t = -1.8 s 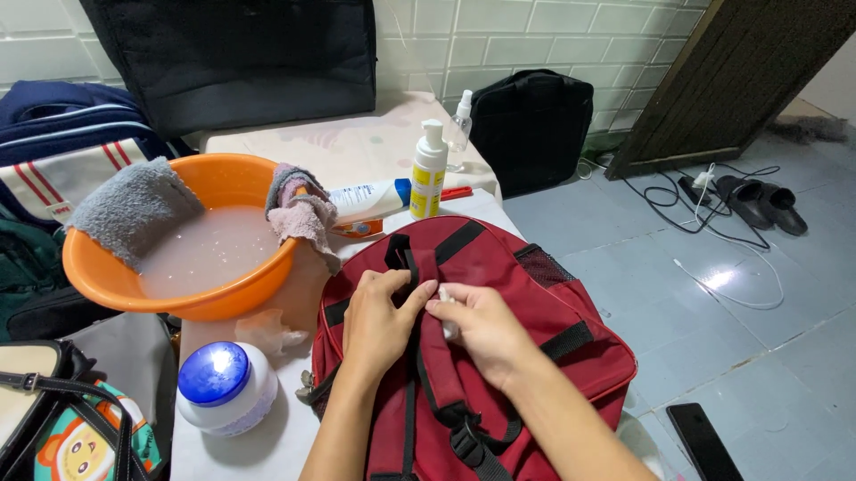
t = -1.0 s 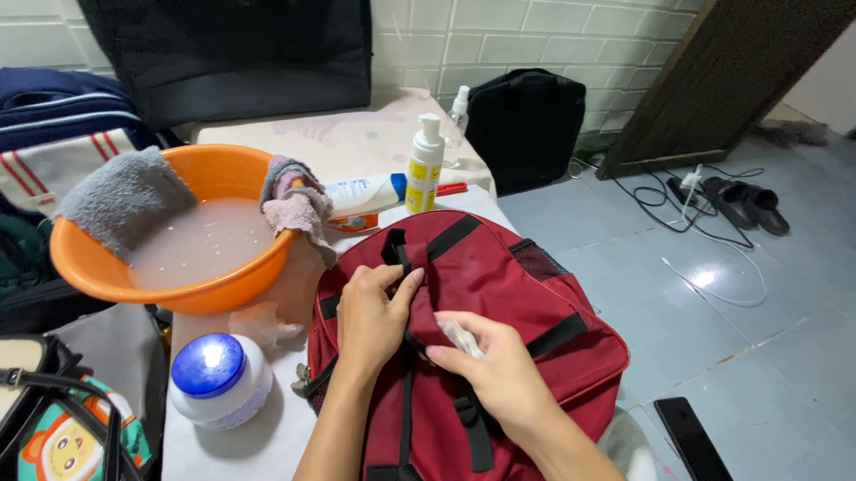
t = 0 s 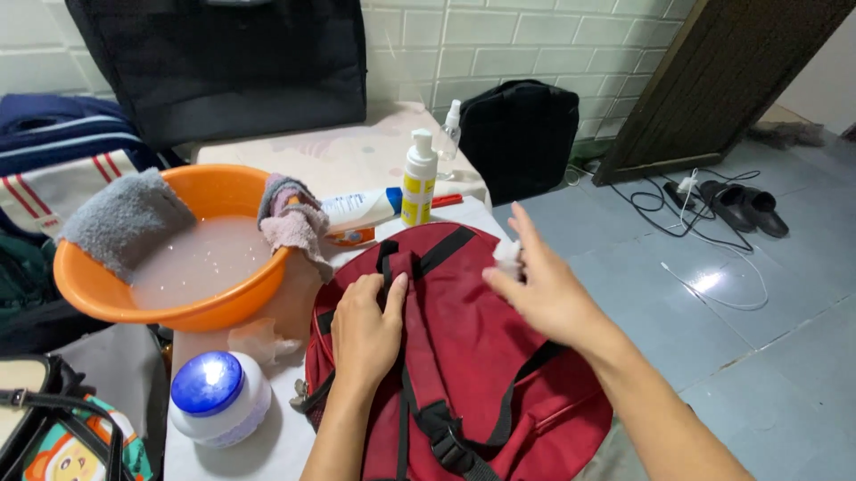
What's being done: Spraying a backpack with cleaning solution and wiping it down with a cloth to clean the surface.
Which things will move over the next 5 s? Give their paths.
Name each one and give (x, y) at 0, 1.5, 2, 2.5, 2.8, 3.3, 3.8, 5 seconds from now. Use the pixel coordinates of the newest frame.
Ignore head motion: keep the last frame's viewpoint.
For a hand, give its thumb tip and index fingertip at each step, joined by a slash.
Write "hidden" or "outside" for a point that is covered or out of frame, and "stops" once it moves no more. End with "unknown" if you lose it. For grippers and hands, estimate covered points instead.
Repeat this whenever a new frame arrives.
white cleaning wipe: (507, 257) (453, 282) (437, 334) (467, 242) (419, 270) (444, 266) (474, 261) (358, 429)
left hand: (399, 278)/(394, 297) (396, 280)/(386, 307) (392, 280)/(385, 310) (389, 279)/(383, 310) (386, 277)/(383, 311) (381, 273)/(381, 308) (467, 412)/(431, 358) unknown
right hand: (487, 282)/(510, 219) (462, 297)/(456, 290) (464, 362)/(458, 352) (486, 259)/(479, 252) (437, 302)/(428, 288) (430, 367)/(417, 360) (474, 264)/(466, 260) (386, 417)/(381, 411)

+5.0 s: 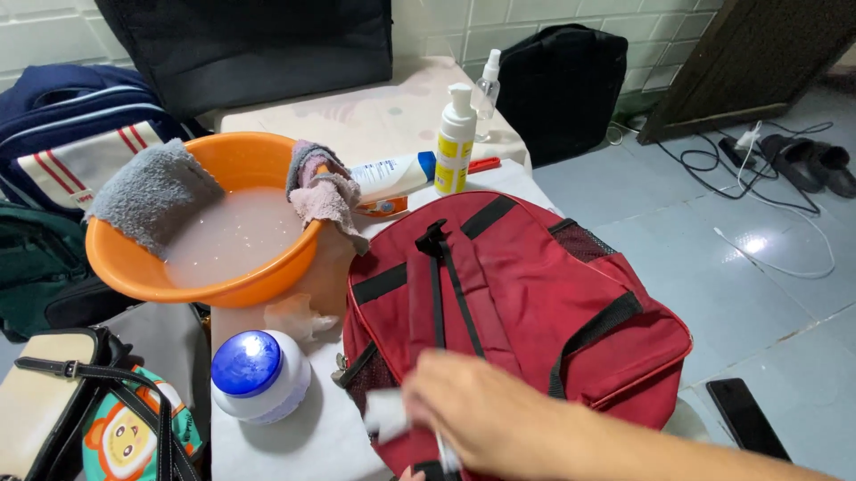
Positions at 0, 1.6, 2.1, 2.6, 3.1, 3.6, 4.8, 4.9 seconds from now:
white cleaning wipe: (396, 416) (557, 301) (625, 324) (543, 361) (572, 331) (550, 358) (481, 277) (496, 314)
right hand: (423, 404)/(418, 397) (574, 305)/(561, 305) (641, 354)/(628, 339) (572, 380)/(563, 367) (598, 361)/(584, 349) (577, 372)/(563, 367) (503, 280)/(492, 278) (522, 315)/(509, 313)

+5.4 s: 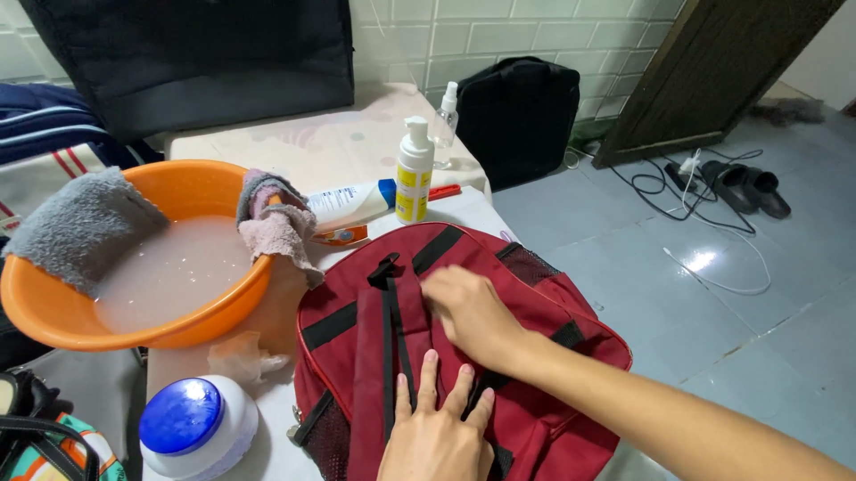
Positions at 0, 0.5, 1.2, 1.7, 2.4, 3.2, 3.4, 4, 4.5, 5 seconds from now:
red backpack: (453, 363) (449, 369) (453, 372) (456, 373) (455, 399) (465, 396) (460, 388) (447, 376) (449, 368) (445, 374)
white cleaning wipe: (477, 332) (491, 318) (478, 384) (451, 409) (554, 351) (478, 443) (523, 334) outside (338, 403) (374, 361)
left hand: (482, 442)/(488, 393) (458, 434)/(453, 392) (462, 293)/(470, 271) (463, 318)/(462, 289) outside/(437, 480) outside outside outside/(357, 474) outside/(350, 459) outside/(357, 469)
right hand: (439, 305)/(426, 294) (510, 318)/(498, 312) (510, 395)/(498, 385) (488, 427)/(455, 418) (565, 340)/(527, 309) (506, 440)/(497, 427) (543, 340)/(532, 327) outside (341, 383)/(338, 386) (399, 377)/(370, 374)

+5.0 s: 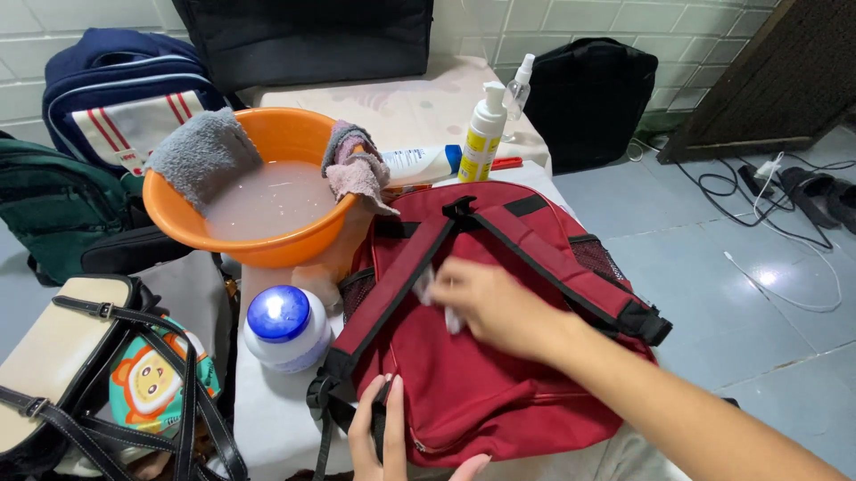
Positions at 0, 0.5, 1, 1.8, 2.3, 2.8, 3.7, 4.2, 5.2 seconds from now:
white cleaning wipe: (435, 294) (479, 370) (466, 397) (419, 336) (426, 323) (484, 277) (457, 425) (430, 401) (475, 391)
left hand: (419, 419)/(406, 388) (459, 460)/(394, 378) (471, 458)/(386, 359) (469, 450)/(355, 341) (477, 454)/(353, 341) (476, 455)/(356, 340) (465, 453)/(340, 341) stops
right hand: (455, 311)/(431, 304) (534, 378)/(483, 382) (507, 393)/(468, 392) (433, 331)/(410, 326) (454, 319)/(433, 306) (505, 305)/(477, 287) (483, 422)/(460, 418) (457, 401)/(433, 389) (507, 406)/(493, 392)

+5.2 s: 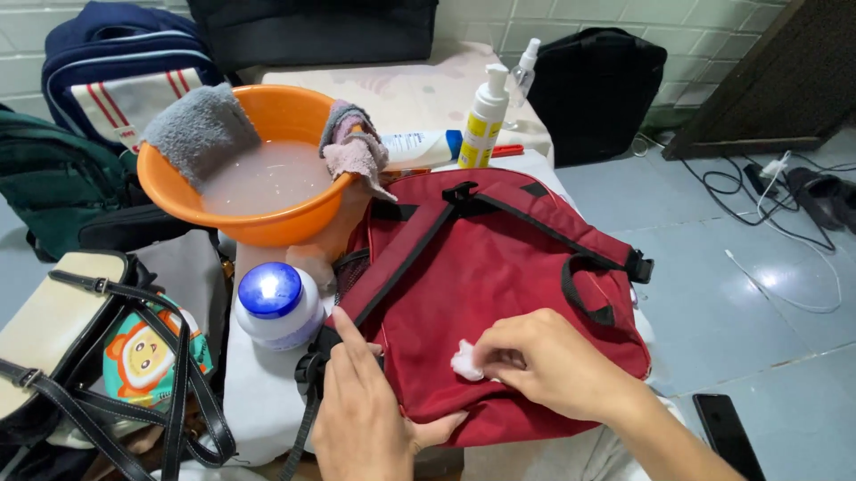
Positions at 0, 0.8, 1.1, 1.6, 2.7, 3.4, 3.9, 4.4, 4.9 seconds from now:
white cleaning wipe: (469, 361) (499, 310) (464, 259) (432, 286) (475, 314) (463, 335) (500, 364) (492, 333) (499, 336)
left hand: (462, 421)/(334, 315) (465, 413)/(337, 312) (468, 415)/(338, 314) (472, 412)/(337, 315) (452, 394)/(401, 326) (427, 326)/(433, 312) (469, 333)/(468, 314) (504, 367)/(455, 294) (444, 326)/(437, 311)
right hand: (500, 375)/(487, 362) (513, 326)/(494, 313) (481, 289)/(451, 271) (446, 297)/(429, 281) (508, 315)/(470, 300) (493, 337)/(469, 332) (495, 351)/(476, 342) (514, 310)/(501, 296) (522, 306)/(522, 292)

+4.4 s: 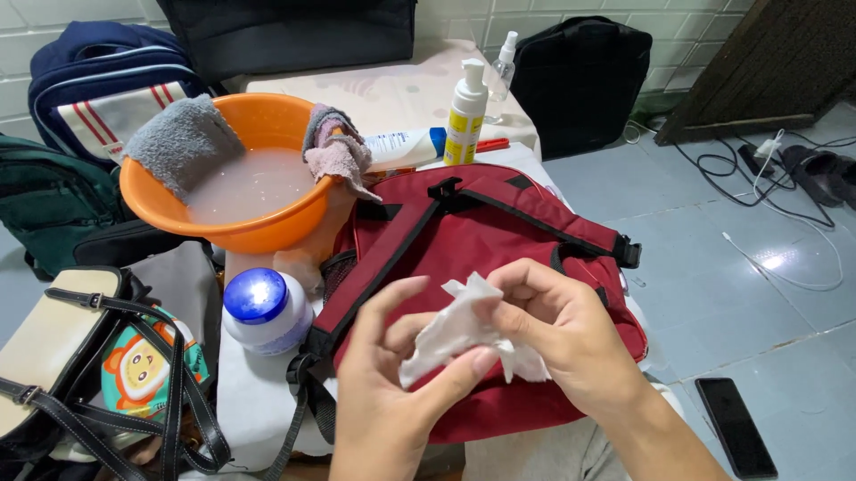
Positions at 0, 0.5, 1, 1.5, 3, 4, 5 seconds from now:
white cleaning wipe: (468, 334) (475, 336) (483, 320) (502, 333) (503, 354) (496, 269) (386, 331)
left hand: (478, 367)/(430, 296) (419, 328)/(414, 313) (444, 355)/(446, 324) (463, 381)/(459, 339) (478, 377)/(469, 328) (433, 363)/(398, 298) (415, 380)/(364, 348)
right hand: (490, 309)/(478, 296) (497, 306)/(498, 291) (515, 294)/(513, 277) (522, 288)/(499, 272) (520, 310)/(490, 281) (522, 267)/(493, 242) (407, 403)/(376, 354)

